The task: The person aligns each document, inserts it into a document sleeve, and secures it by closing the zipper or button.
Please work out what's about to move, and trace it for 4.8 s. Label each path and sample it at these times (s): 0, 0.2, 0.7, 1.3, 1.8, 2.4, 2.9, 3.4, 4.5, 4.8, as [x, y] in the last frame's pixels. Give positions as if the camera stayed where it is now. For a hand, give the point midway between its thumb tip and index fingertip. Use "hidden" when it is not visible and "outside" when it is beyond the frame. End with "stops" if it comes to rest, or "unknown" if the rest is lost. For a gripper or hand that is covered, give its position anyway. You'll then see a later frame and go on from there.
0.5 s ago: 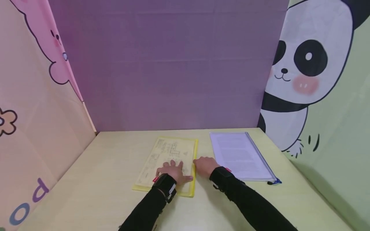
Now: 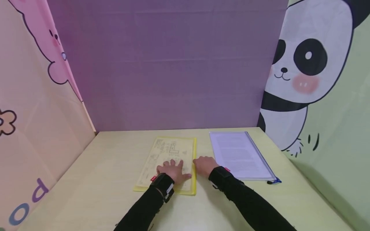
yellow document sleeve with paper: [171, 163] [171, 163] [172, 160] [173, 158] [173, 156] stops

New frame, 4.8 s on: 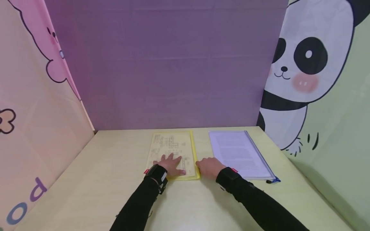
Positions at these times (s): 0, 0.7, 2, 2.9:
right hand: [201, 169] [201, 171] [202, 176] [202, 178]

